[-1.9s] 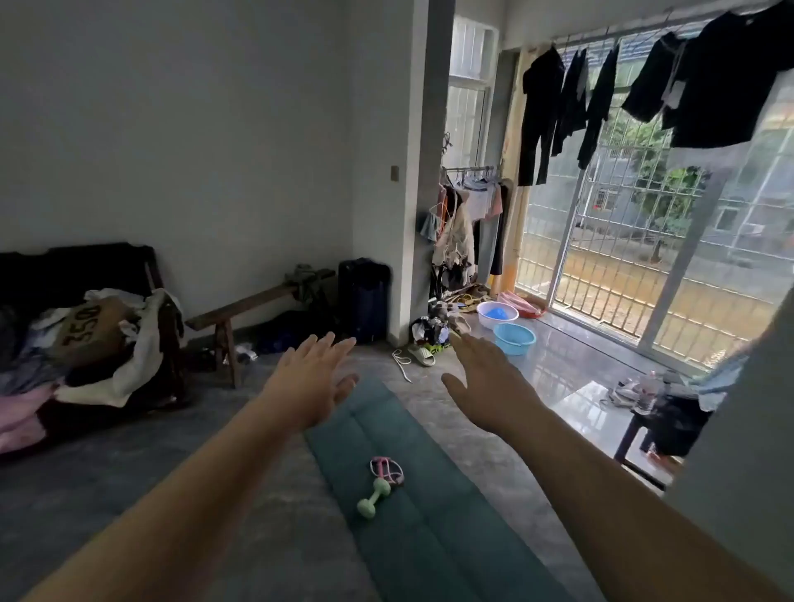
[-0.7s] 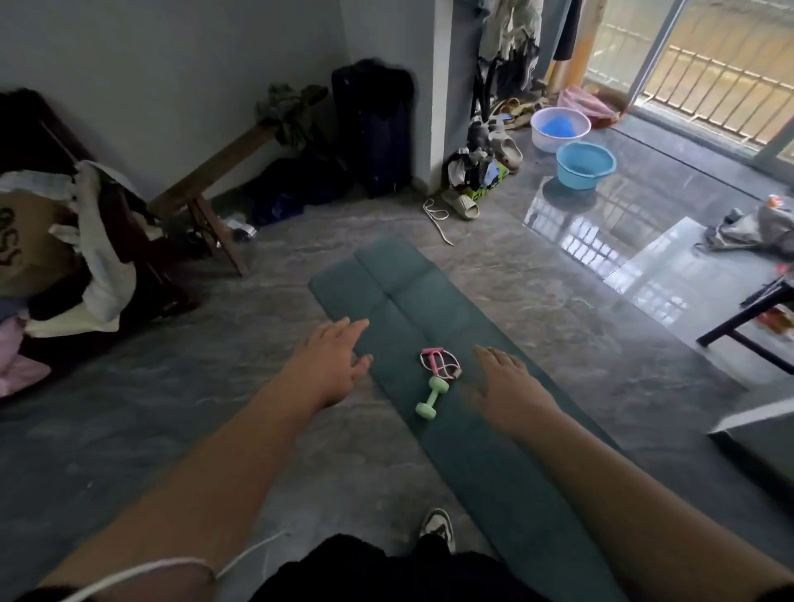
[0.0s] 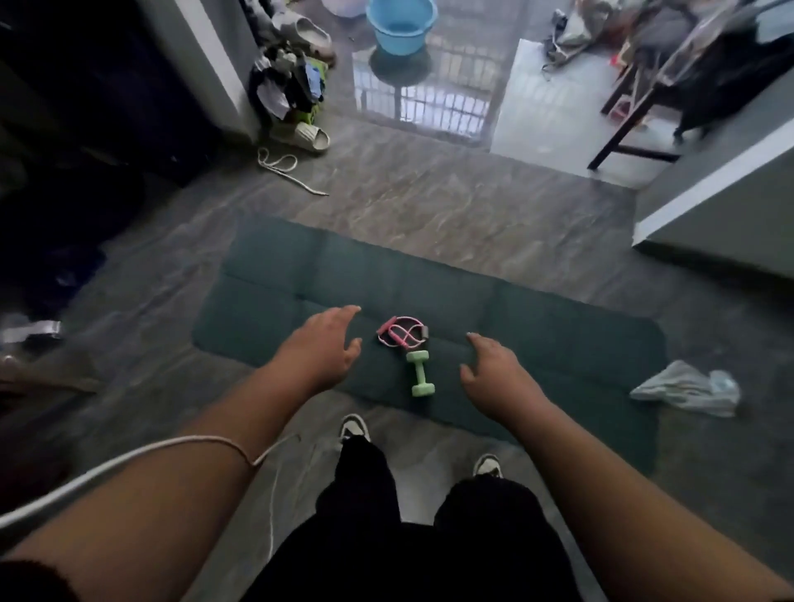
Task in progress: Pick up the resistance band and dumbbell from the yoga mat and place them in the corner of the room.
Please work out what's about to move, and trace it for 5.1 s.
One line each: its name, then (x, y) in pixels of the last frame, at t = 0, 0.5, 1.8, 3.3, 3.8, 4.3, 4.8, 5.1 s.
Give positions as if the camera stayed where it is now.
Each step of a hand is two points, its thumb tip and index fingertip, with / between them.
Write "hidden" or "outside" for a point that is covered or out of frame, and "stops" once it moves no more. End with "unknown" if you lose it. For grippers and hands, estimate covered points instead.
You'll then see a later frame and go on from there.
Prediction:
pink resistance band: (403, 333) (403, 333) (425, 343) outside outside outside outside outside
light green dumbbell: (421, 374) (421, 374) (445, 377) outside outside outside outside outside
left hand: (358, 341)/(354, 307) (382, 345)/(387, 327) (416, 348)/(418, 336) outside outside outside outside outside
right hand: (462, 368)/(471, 336) (424, 363)/(428, 352) (438, 370)/(443, 371) outside outside outside outside outside

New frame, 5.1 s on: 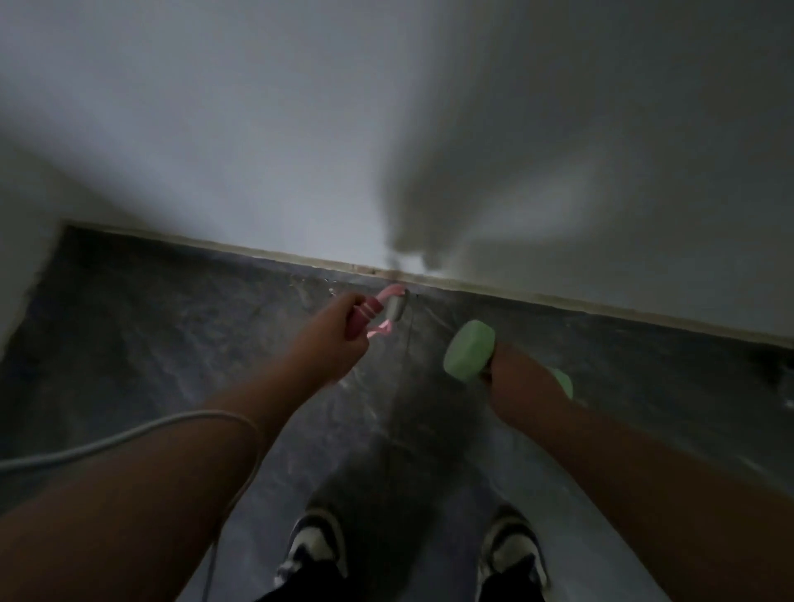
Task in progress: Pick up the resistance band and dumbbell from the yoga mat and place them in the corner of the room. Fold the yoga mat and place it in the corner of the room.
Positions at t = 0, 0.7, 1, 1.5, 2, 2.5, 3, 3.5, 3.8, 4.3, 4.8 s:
pink resistance band: (378, 313) (359, 320) (329, 316) (320, 321) (316, 317) (316, 315) (281, 316) (281, 316) (281, 316) hidden hidden
light green dumbbell: (509, 369) (478, 332) (431, 324) (413, 323) (400, 329) (397, 325) (402, 327) (402, 327) (402, 327) hidden hidden
left hand: (367, 334)/(373, 311) (347, 356)/(362, 329) (297, 336)/(303, 325) (323, 364)/(322, 307) (297, 298)/(301, 295) (314, 337)/(303, 276) (155, 332)/(156, 267) unknown
right hand: (470, 365)/(469, 351) (463, 331)/(463, 319) (413, 320)/(414, 316) (394, 328)/(400, 323) (389, 331)/(386, 300) (376, 332)/(373, 302) (300, 344)/(303, 263) unknown

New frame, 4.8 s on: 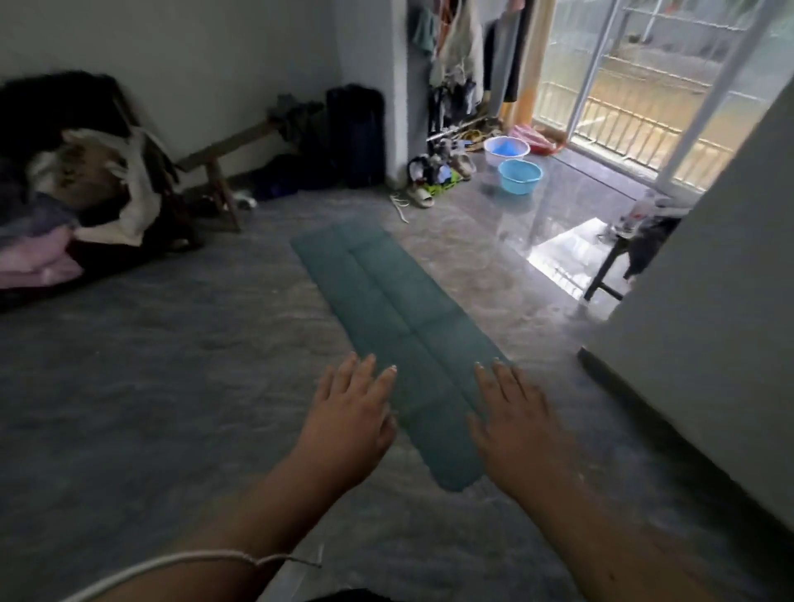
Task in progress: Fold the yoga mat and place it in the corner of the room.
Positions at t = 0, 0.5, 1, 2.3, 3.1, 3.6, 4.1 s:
teal and green yoga mat: (403, 335) (403, 335) (403, 335) (403, 335) (394, 316) (396, 314) (409, 307)
left hand: (391, 419)/(386, 376) (246, 296)/(248, 276) (274, 193)/(273, 179) (348, 313)/(361, 312) (347, 328)/(359, 328) (360, 309)/(366, 313) (388, 278)/(393, 278)
right hand: (471, 414)/(481, 375) (311, 280)/(325, 253) (320, 194)/(330, 178) (358, 331)/(370, 327) (361, 348)/(367, 347) (373, 337)/(377, 331) (394, 301)/(398, 291)

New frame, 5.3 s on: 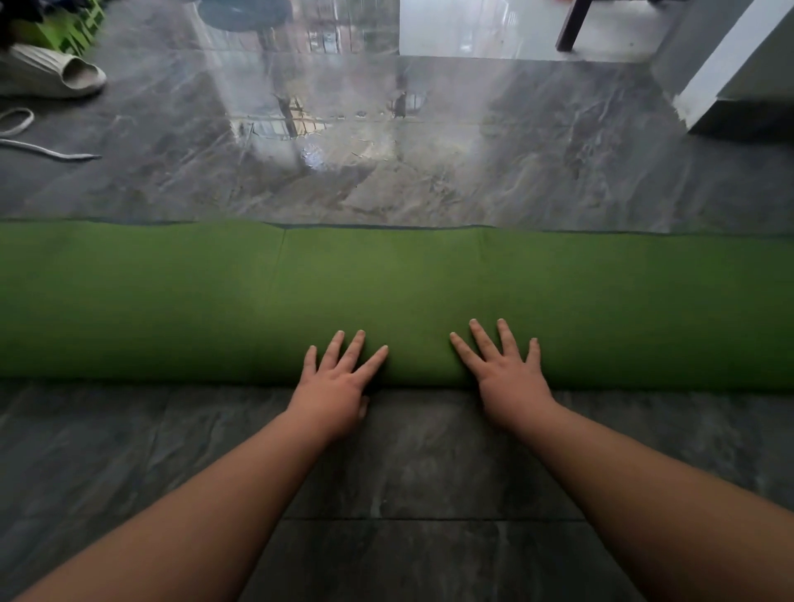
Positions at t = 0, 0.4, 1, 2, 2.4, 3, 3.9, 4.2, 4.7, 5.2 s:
teal and green yoga mat: (391, 307) (395, 311) (350, 368) (331, 389) (334, 392) (359, 392) (393, 401) (401, 406) (276, 390) (263, 407)
left hand: (367, 394)/(384, 340) (365, 394)/(393, 337) (305, 457)/(347, 401) (261, 487)/(325, 434) (275, 501)/(325, 435) (535, 492)/(581, 435) (591, 493)/(616, 421) (584, 475)/(592, 381) (486, 365)/(448, 270) (449, 405)/(392, 305)
right hand: (492, 379)/(456, 327) (508, 388)/(457, 331) (451, 465)/(404, 410) (492, 505)/(437, 446) (492, 497)/(449, 437) (690, 509)/(659, 431) (766, 497)/(736, 425) (745, 484)/(726, 399) (509, 373)/(510, 284) (389, 414)/(431, 316)

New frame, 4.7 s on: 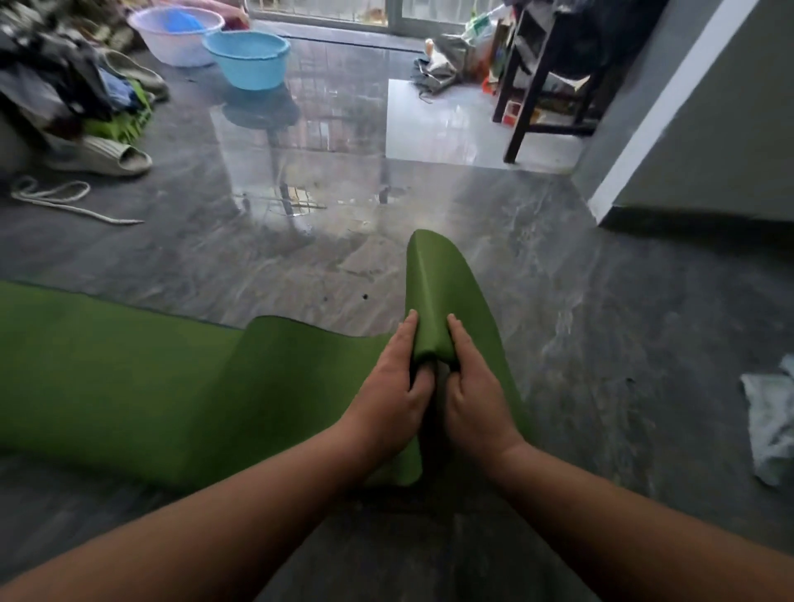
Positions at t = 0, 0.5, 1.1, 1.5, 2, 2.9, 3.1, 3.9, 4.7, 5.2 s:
teal and green yoga mat: (298, 391) (284, 407) (231, 389) (188, 393) (219, 400) (295, 414) (296, 416) (305, 412) stops
left hand: (433, 362)/(413, 310) (412, 379)/(380, 331) (263, 356)/(258, 353) (186, 386)/(186, 382) (258, 432)/(241, 429) (343, 448)/(323, 416) (347, 449)/(348, 443) (359, 435)/(365, 431) (358, 352)/(367, 378) (360, 346)/(346, 361)
right hand: (448, 371)/(448, 320) (377, 393)/(403, 337) (331, 447)/(344, 359) (339, 481)/(326, 400) (387, 479)/(358, 427) (486, 508)/(462, 437) (487, 497)/(464, 442) (367, 461)/(369, 411) (372, 517)/(371, 463) (391, 553)/(374, 470)

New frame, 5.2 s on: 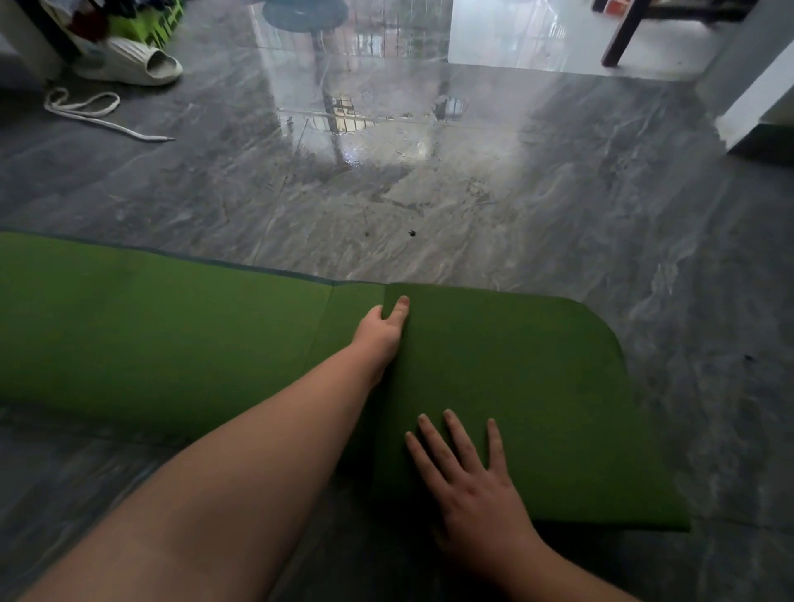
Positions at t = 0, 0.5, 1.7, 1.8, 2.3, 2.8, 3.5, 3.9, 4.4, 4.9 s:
teal and green yoga mat: (341, 366) (332, 365) (318, 367) (321, 365) (318, 356) (311, 364) (327, 361) (342, 365) (317, 361) (291, 359)
left hand: (405, 293)/(387, 308) (408, 375)/(405, 371) (421, 493)/(459, 418) (415, 472)/(454, 409) (382, 412)/(414, 359) (367, 428)/(419, 373) (428, 450)/(478, 405) (453, 464)/(483, 405) (362, 418)/(355, 369) (341, 399)/(343, 365)
right hand: (429, 532)/(414, 438) (407, 485)/(411, 400) (548, 423)/(548, 380) (534, 424)/(535, 395) (478, 420)/(496, 417) (450, 430)/(511, 411) (515, 444)/(508, 433) (468, 408)/(464, 363) (451, 428)/(460, 378) (452, 430)/(459, 379)

